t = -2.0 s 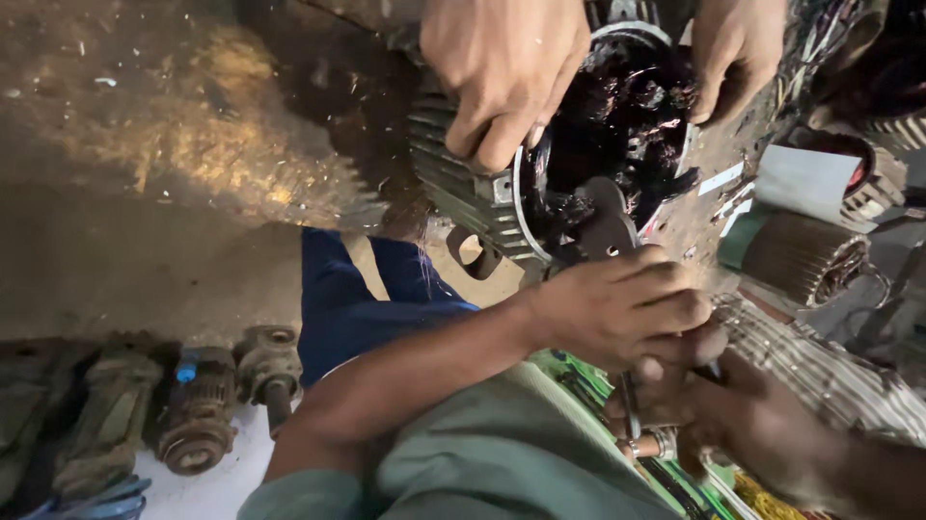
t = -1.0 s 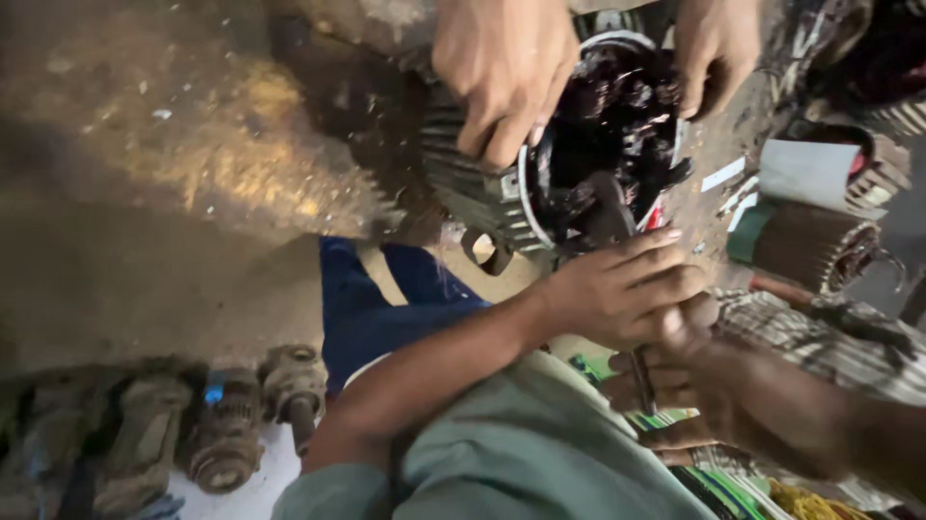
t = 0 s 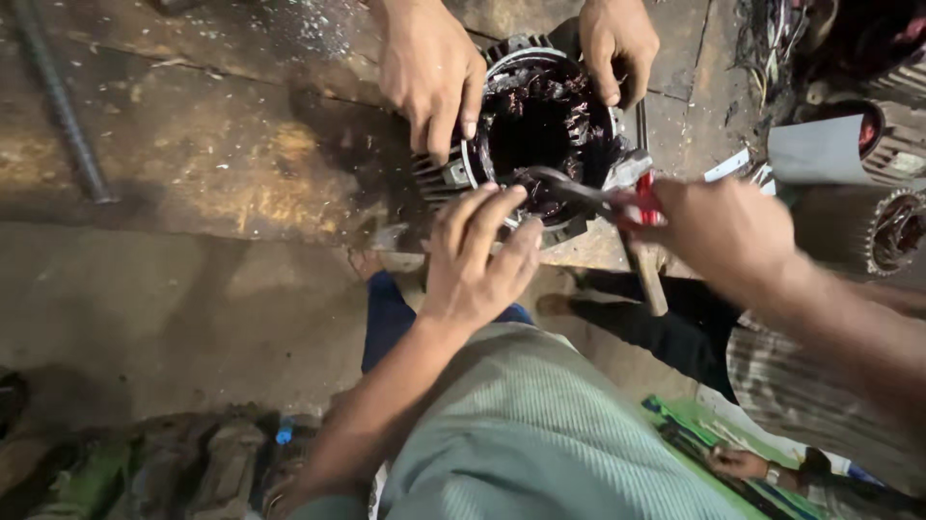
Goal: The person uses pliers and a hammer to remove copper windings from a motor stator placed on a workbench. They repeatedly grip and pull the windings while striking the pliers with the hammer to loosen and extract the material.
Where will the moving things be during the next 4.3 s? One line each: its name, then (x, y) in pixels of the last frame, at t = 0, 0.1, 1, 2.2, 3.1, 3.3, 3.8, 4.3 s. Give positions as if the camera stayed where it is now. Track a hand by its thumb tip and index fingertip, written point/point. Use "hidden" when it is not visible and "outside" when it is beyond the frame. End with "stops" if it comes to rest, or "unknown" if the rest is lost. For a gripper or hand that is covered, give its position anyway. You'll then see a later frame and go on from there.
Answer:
red-handled cutting pliers: (600, 199) (600, 188) (597, 223) (582, 232) (648, 250) (690, 225) (695, 202) (694, 212)
finned motor stator with burnt copper windings: (535, 140) (535, 140) (535, 140) (535, 140) (511, 130) (510, 128) (500, 126) (497, 126)
left hand: (531, 235)/(533, 220) (520, 233)/(521, 217) (423, 280)/(411, 262) (393, 299)/(380, 284) (558, 183)/(611, 144) (559, 173)/(608, 129) (557, 165)/(569, 135) (557, 154)/(549, 140)
right hand: (631, 231)/(667, 218) (627, 229)/(657, 204) (613, 276)/(600, 231) (631, 265)/(594, 263) (634, 279)/(628, 269) (668, 242)/(701, 223) (674, 212)/(708, 191) (640, 193)/(673, 170)

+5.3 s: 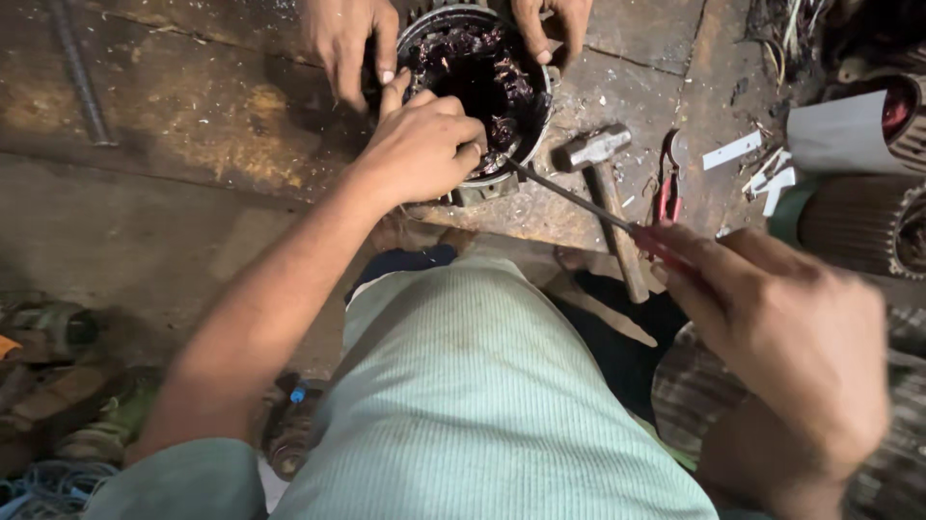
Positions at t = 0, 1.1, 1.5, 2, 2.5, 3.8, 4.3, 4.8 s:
red-handled cutting pliers: (668, 181) (668, 181) (668, 181) (668, 181) (668, 181) (567, 142) (559, 117) (551, 122)
red-handled screwdriver: (622, 225) (533, 250) (529, 254) (693, 240) (723, 156) (687, 135) stops
left hand: (474, 151)/(475, 149) (472, 149)/(473, 149) (477, 165)/(474, 148) (497, 167)/(470, 138) (490, 191)/(466, 140) (611, 242)/(614, 235) (656, 192)/(682, 187) (634, 206)/(659, 196)
right hand: (665, 269)/(676, 231) (545, 316)/(555, 259) (534, 311)/(547, 265) (684, 272)/(714, 234) (676, 182)/(705, 180) (636, 172)/(647, 139) (573, 63)/(571, 40) (541, 62)/(536, 44)

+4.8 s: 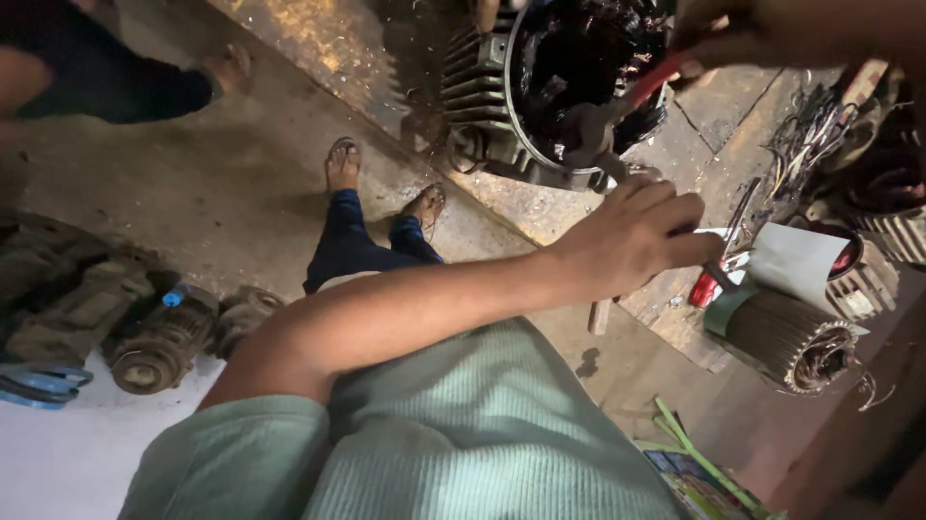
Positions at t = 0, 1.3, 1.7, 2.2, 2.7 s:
red-handled cutting pliers: (611, 137) (610, 181) (598, 193) (613, 231) (608, 244)
left hand: (672, 253)/(701, 253) (624, 281)/(633, 280) (644, 246)/(685, 198) (660, 263)/(692, 241) (660, 284)/(681, 276)
right hand: (658, 74)/(653, 54) (663, 212)/(680, 178) (665, 260)/(676, 242) (641, 316)/(626, 345) (598, 349)/(616, 370)

